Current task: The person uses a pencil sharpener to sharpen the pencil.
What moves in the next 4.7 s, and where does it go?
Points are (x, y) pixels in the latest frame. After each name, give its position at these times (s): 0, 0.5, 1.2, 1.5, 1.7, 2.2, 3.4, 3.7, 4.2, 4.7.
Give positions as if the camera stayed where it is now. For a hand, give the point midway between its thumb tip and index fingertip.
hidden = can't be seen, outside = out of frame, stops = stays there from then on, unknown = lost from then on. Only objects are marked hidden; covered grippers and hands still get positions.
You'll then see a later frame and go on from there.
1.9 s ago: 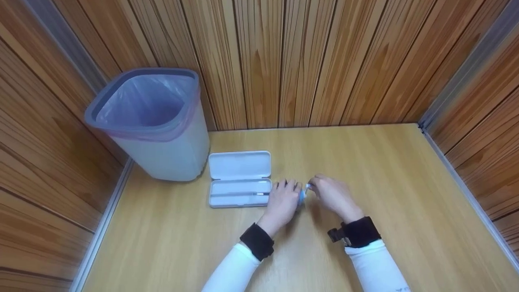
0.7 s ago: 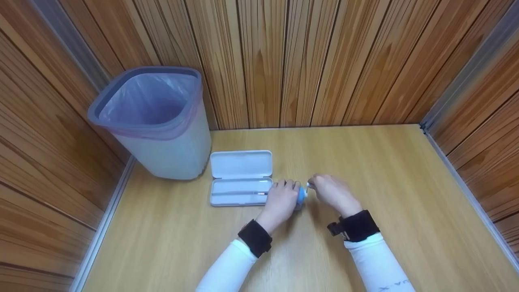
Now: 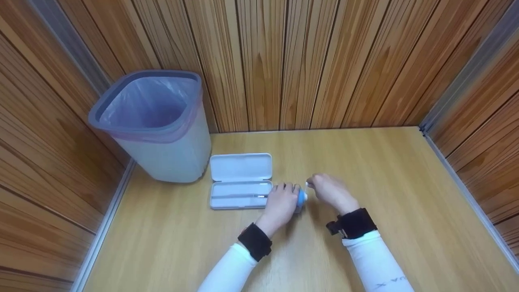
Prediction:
right hand: (312, 186) (312, 185) (311, 183) (311, 186) (310, 190) (311, 194) (312, 208) (312, 208) (316, 215) (316, 210)

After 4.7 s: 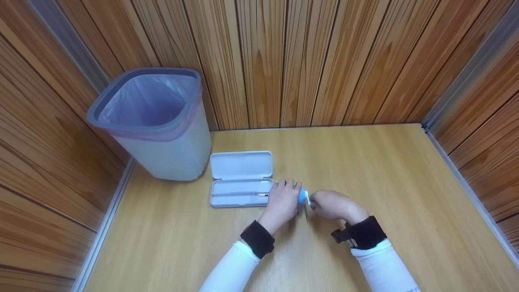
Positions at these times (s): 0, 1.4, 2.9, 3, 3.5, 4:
right hand: (317, 208) (314, 188) stops

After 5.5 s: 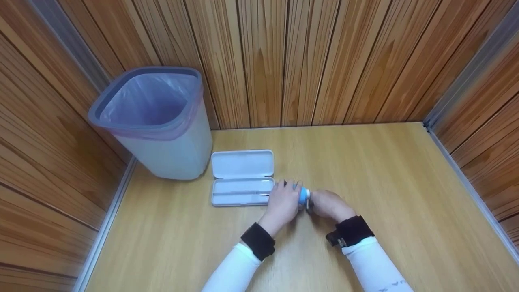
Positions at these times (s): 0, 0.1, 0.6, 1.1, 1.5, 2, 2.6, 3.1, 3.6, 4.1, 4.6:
right hand: (312, 207) (313, 208) (315, 210) (317, 211) (317, 209) (318, 204) (318, 197) (317, 192) (316, 184) (316, 180) (315, 180)

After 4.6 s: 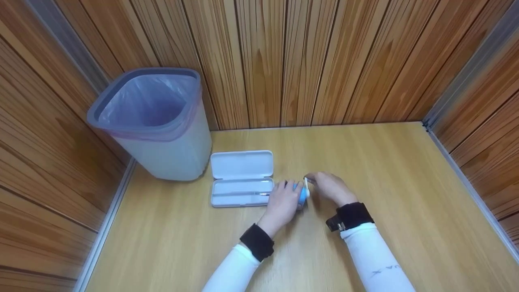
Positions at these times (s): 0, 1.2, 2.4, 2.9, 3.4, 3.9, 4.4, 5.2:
right hand: (314, 180) (311, 206) (319, 205) (317, 194) (317, 191) (313, 184) (312, 179) (312, 196)

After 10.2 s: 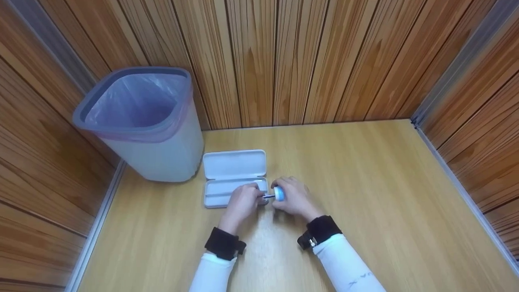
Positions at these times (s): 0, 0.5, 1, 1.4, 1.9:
short dark pencil: (266, 197) (235, 193) (204, 190) (226, 186) (241, 183)

